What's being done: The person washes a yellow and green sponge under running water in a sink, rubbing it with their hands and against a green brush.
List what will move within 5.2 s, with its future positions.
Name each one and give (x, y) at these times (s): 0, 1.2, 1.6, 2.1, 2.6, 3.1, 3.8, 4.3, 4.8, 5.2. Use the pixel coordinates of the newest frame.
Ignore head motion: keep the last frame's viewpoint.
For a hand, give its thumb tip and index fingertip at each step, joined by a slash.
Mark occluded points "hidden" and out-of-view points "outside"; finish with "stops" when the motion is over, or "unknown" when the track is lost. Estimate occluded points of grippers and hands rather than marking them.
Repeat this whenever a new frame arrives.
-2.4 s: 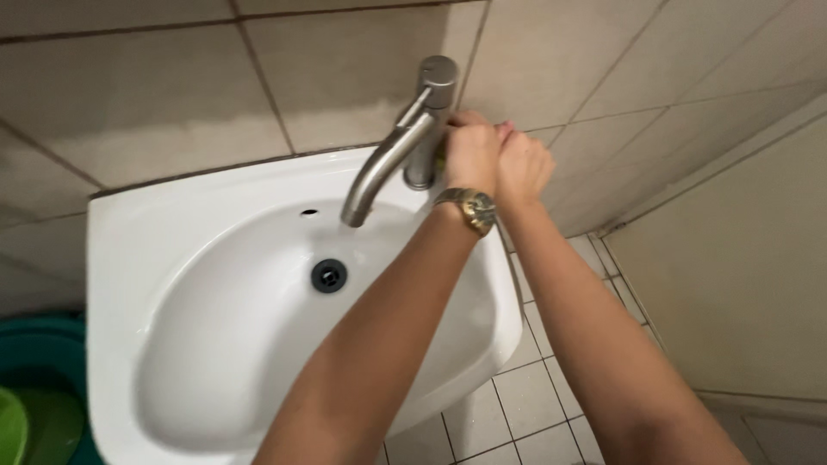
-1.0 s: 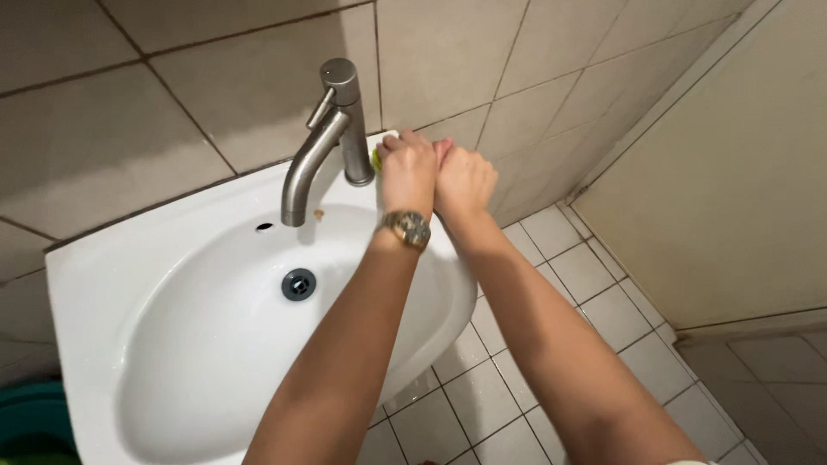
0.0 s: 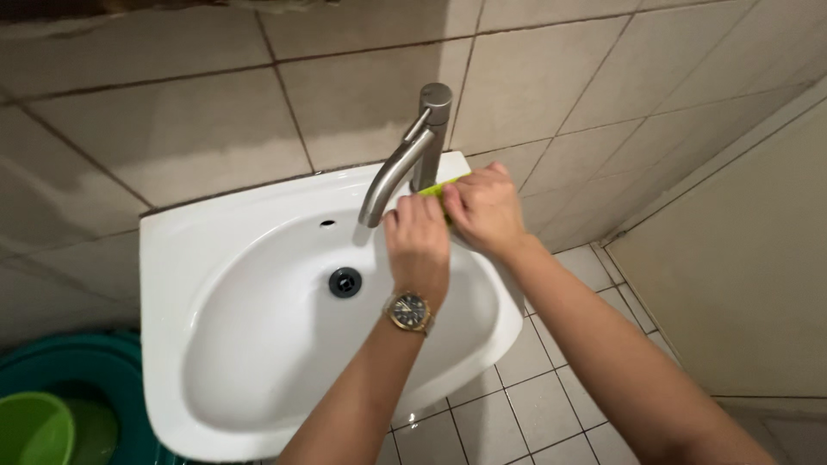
yellow-green scrub brush: (442, 194) (475, 188) (477, 205) (492, 286) (433, 338) (427, 295) (438, 302) (371, 356) (312, 372) (387, 339)
left hand: (436, 213)/(434, 209) (475, 195)/(473, 192) (470, 217)/(472, 210) (477, 307)/(480, 297) (436, 352)/(433, 346) (417, 304)/(420, 291) (421, 301)/(419, 294) (350, 376)/(346, 358) (300, 392)/(293, 377) (374, 358)/(365, 338)
right hand: (445, 189)/(456, 200) (492, 177)/(501, 203) (490, 196)/(501, 218) (503, 283)/(517, 306) (433, 329)/(459, 348) (432, 316)/(439, 300) (429, 326)/(431, 303) (367, 383)/(369, 358) (313, 395)/(314, 367) (374, 365)/(382, 343)

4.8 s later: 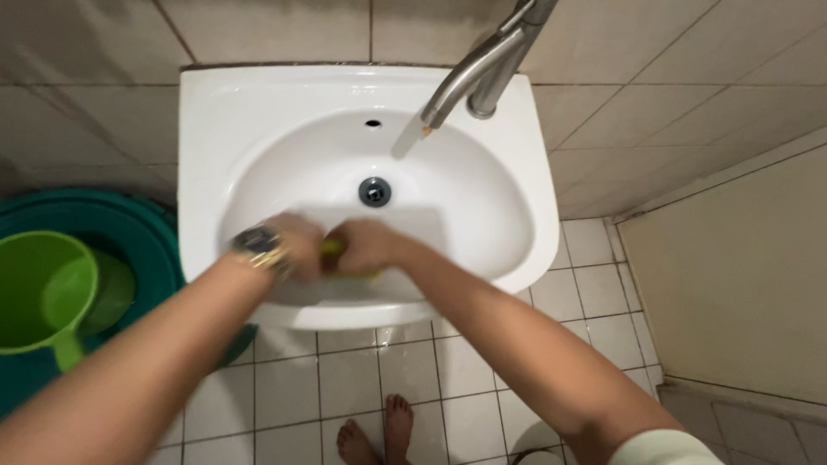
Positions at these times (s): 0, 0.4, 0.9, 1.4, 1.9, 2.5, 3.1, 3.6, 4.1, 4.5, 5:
yellow-green scrub brush: (331, 256) (407, 242) (345, 265) (388, 192) (401, 260) (392, 196) (342, 256) (390, 256) (450, 242) (351, 262) (455, 260)
left hand: (318, 270)/(311, 256) (390, 257)/(383, 238) (338, 285)/(317, 264) (380, 200)/(371, 188) (396, 273)/(384, 254) (381, 199)/(376, 190) (344, 277)/(321, 257) (378, 269)/(367, 249) (439, 257)/(430, 240) (327, 266)/(326, 249) (431, 276)/(424, 265)
right hand: (331, 275)/(332, 253) (394, 260)/(404, 243) (346, 287)/(338, 249) (385, 212)/(390, 200) (402, 274)/(398, 256) (391, 208)/(388, 194) (348, 275)/(348, 263) (384, 272)/(383, 254) (438, 266)/(439, 246) (348, 278)/(352, 254) (450, 272)/(446, 274)

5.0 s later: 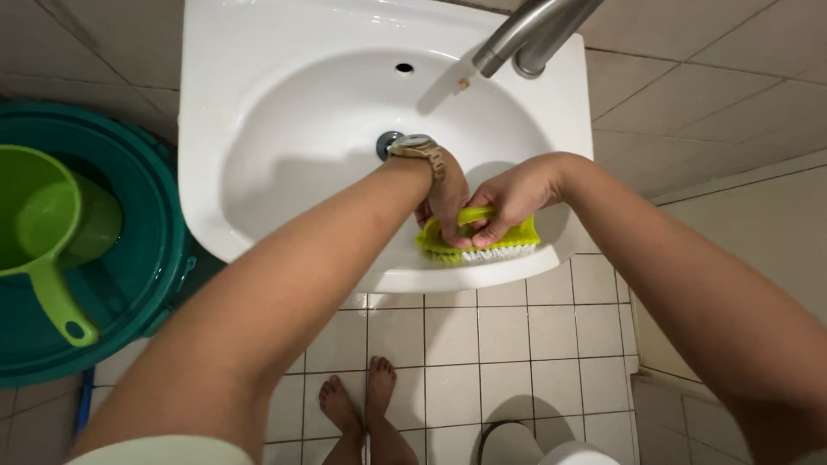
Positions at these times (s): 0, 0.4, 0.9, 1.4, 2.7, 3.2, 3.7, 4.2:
yellow-green scrub brush: (478, 236) (323, 239) (388, 235) (368, 190) (387, 142) (347, 142) (382, 156) (390, 188)
left hand: (451, 250)/(441, 236) (309, 254)/(311, 224) (353, 236)/(350, 216) (344, 179)/(338, 164) (368, 142)/(362, 142) (340, 153)/(341, 151) (367, 166)/(365, 162) (382, 192)/(377, 176)
right hand: (475, 248)/(467, 250) (330, 258)/(327, 244) (378, 247)/(368, 231) (347, 192)/(352, 180) (379, 162)/(375, 136) (360, 167)/(357, 156) (382, 178)/(392, 175) (396, 191)/(406, 188)

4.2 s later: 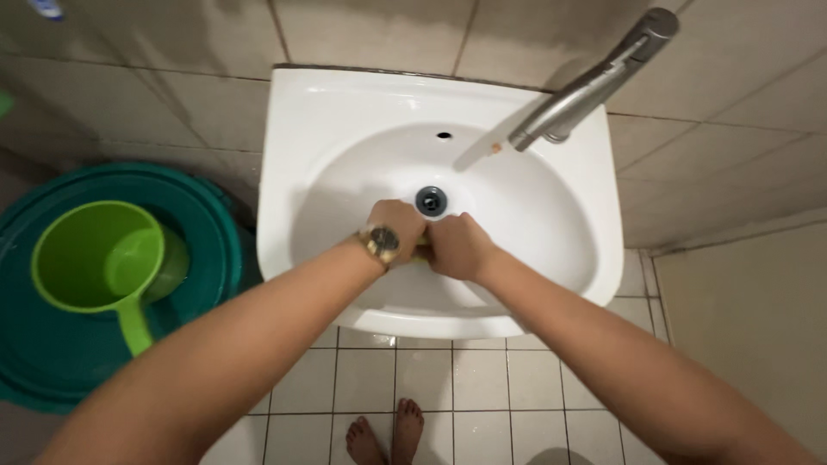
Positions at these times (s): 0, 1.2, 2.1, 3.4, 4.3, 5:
yellow-green scrub brush: (423, 248) (421, 239) (427, 242) (391, 264) (423, 271) (433, 272)
left hand: (415, 251)/(410, 237) (413, 247)/(410, 231) (414, 233)/(414, 230) (382, 268)/(379, 252) (411, 281)/(407, 265) (412, 289)/(419, 269)
right hand: (428, 252)/(437, 248) (417, 252)/(428, 247) (420, 258)/(427, 241) (388, 280)/(396, 264) (415, 282)/(420, 267) (428, 286)/(430, 274)

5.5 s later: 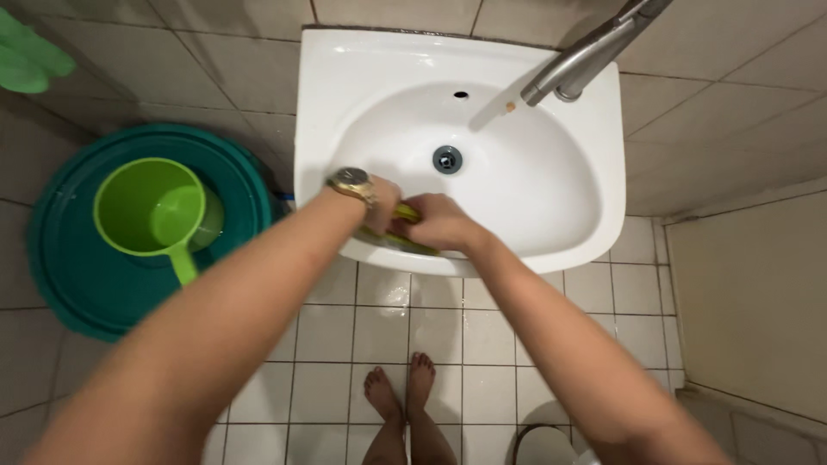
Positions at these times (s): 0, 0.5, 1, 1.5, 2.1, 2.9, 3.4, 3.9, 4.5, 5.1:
yellow-green scrub brush: (403, 226) (421, 213) (427, 199) (472, 188) (469, 169) (464, 208) (457, 207) (457, 193) (305, 98) (298, 96)
steel faucet lever: (631, 9) (631, 9) (631, 9) (617, 30) (652, 46) stops
left hand: (382, 234)/(388, 222) (407, 213)/(418, 196) (407, 204)/(423, 191) (493, 172)/(456, 199) (458, 132)/(483, 166) (461, 165)/(473, 167) (451, 179)/(465, 176) (447, 159)/(462, 170) (308, 63)/(296, 80) (296, 68)/(290, 84)
right hand: (402, 232)/(407, 223) (413, 212)/(424, 206) (434, 194)/(435, 162) (596, 41)/(597, 52) (609, 122)/(597, 123) (471, 130)/(454, 146) (483, 118)/(466, 133) (486, 129)/(465, 145) (455, 124)/(437, 120) (484, 108)/(467, 111)

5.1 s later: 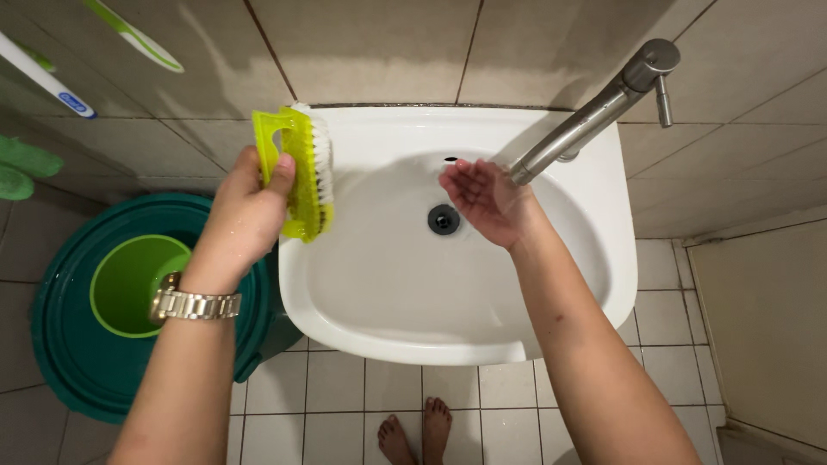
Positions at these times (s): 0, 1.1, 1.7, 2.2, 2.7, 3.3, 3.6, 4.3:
yellow-green scrub brush: (296, 172) (391, 242) (471, 223) (464, 191) (468, 221) (316, 148) (322, 152) (322, 152)
left hand: (290, 157)/(286, 168) (389, 222)/(377, 229) (466, 239)/(486, 205) (465, 199)/(473, 178) (462, 226)/(471, 202) (346, 158)/(358, 116) (446, 202)/(462, 198) (489, 95)/(506, 94)
right hand: (486, 164)/(468, 168) (472, 181)/(453, 181) (567, 211)/(555, 210) (565, 219)/(553, 219) (558, 220)/(545, 222) (490, 194)/(484, 195) (484, 202)/(470, 206) (637, 119)/(603, 114)

